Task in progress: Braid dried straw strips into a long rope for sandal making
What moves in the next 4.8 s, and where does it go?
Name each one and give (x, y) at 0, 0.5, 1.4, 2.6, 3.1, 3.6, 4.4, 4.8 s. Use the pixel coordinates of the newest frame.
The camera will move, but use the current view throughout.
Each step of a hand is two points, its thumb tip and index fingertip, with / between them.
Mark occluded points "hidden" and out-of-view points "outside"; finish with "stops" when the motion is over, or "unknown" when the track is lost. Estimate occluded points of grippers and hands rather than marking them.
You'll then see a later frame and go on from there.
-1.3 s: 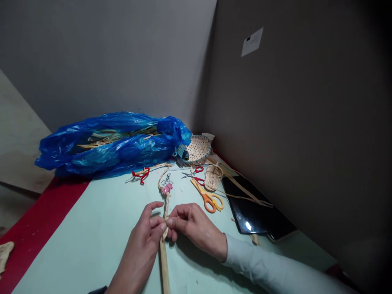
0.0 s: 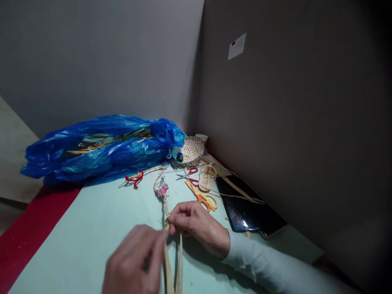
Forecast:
thin dried straw strip: (239, 198) (239, 198) (239, 198) (239, 198) (215, 169) (220, 208) (215, 177) hidden
left hand: (167, 234)/(169, 230) (176, 219)/(175, 227) stops
right hand: (168, 219)/(170, 226) (169, 218)/(171, 225) (178, 223)/(177, 226) (164, 215)/(166, 211) (212, 184)/(212, 184) (197, 177)/(197, 181) (207, 148)/(204, 149) (213, 165)/(210, 167)

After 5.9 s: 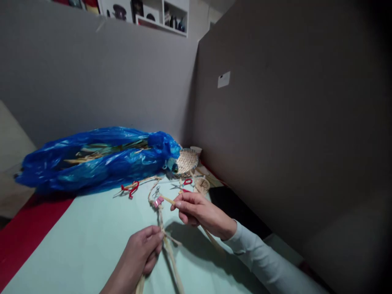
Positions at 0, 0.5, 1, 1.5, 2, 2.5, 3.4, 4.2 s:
wide dried straw strip: (207, 234) (208, 260) (215, 265) (212, 263) (209, 274) (206, 288) hidden (200, 269)
left hand: (169, 229)/(162, 244) (166, 230)/(164, 236) (167, 230)/(163, 234) (168, 232)/(163, 237) (167, 231)/(165, 234) (170, 231)/(167, 237) (167, 236)/(162, 241) (166, 237)/(162, 242)
right hand: (175, 201)/(176, 211) (170, 230)/(173, 237) (167, 237)/(168, 239) (170, 236)/(169, 238) (172, 235)/(175, 239) (168, 230)/(172, 245) (158, 261)/(156, 248) (159, 254)/(159, 252)

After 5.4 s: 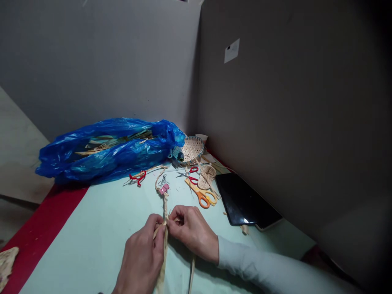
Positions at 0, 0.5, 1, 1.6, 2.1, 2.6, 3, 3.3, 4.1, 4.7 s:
left hand: (162, 225)/(165, 230) (168, 241)/(172, 229) (167, 220)/(167, 219) (176, 216)/(170, 230) (175, 223)/(170, 233) (170, 219)/(171, 227) (174, 223)/(167, 222) (172, 225)/(166, 222) (169, 237)/(176, 241) (170, 217)/(169, 225)
right hand: (170, 222)/(170, 228) (170, 221)/(169, 229) (169, 216)/(171, 222) (172, 221)/(168, 225) (177, 227)/(179, 233) (168, 231)/(169, 232) (168, 225)/(172, 241) (171, 222)/(170, 239) (172, 226)/(171, 240) (171, 222)/(171, 238)

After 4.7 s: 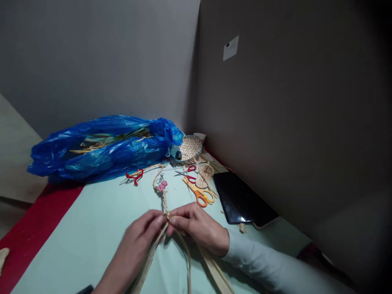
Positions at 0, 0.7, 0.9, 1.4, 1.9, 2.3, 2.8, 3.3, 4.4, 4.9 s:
braided straw rope: (165, 207) (164, 209) (164, 209) (161, 209) (162, 209) (162, 209) (163, 215) (166, 221) (164, 219) (162, 218)
left hand: (166, 216)/(166, 223) (172, 223)/(174, 235) (171, 222)/(173, 235) (173, 224)/(177, 222) (172, 230)/(166, 222) (170, 231)/(165, 220) (160, 236)/(163, 242) (168, 257)/(174, 262) (175, 231)/(173, 239) (177, 236)/(179, 233)
right hand: (167, 220)/(168, 236) (175, 227)/(176, 239) (175, 236)/(177, 239) (169, 222)/(170, 222) (171, 228)/(171, 238) (166, 226)/(169, 240) (167, 228)/(165, 236) (169, 229)/(168, 236) (175, 243)/(170, 244) (166, 238)/(168, 232)

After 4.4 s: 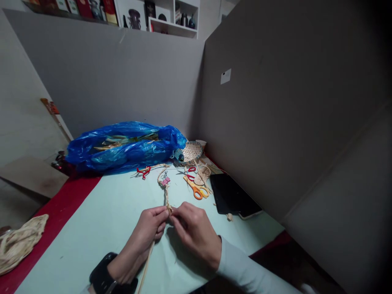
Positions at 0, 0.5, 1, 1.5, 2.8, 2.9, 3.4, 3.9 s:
left hand: (174, 209)/(173, 217) (176, 210)/(177, 211) (176, 215)/(171, 212) (169, 218)/(173, 220) (179, 209)/(175, 216) (178, 208)/(173, 216) (173, 209)/(178, 216) (176, 211)/(178, 212)
right hand: (174, 218)/(170, 219) (168, 210)/(169, 210) (169, 210)/(172, 221) (171, 213)/(169, 217) (171, 209)/(170, 220) (172, 210)/(171, 220) (176, 234)/(173, 237) (168, 215)/(171, 215)

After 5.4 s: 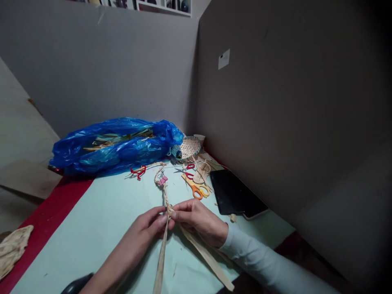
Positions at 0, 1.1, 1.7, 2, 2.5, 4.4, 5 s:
left hand: (171, 215)/(171, 220) (172, 218)/(176, 218) (172, 220)/(168, 219) (163, 226)/(161, 240) (172, 249)/(178, 247) (173, 220)/(169, 222) (163, 243)/(170, 237)
right hand: (168, 214)/(169, 229) (170, 219)/(172, 216) (170, 218)/(177, 235) (170, 217)/(176, 232) (167, 220)/(169, 233) (165, 223)/(172, 231) (165, 219)/(166, 235)

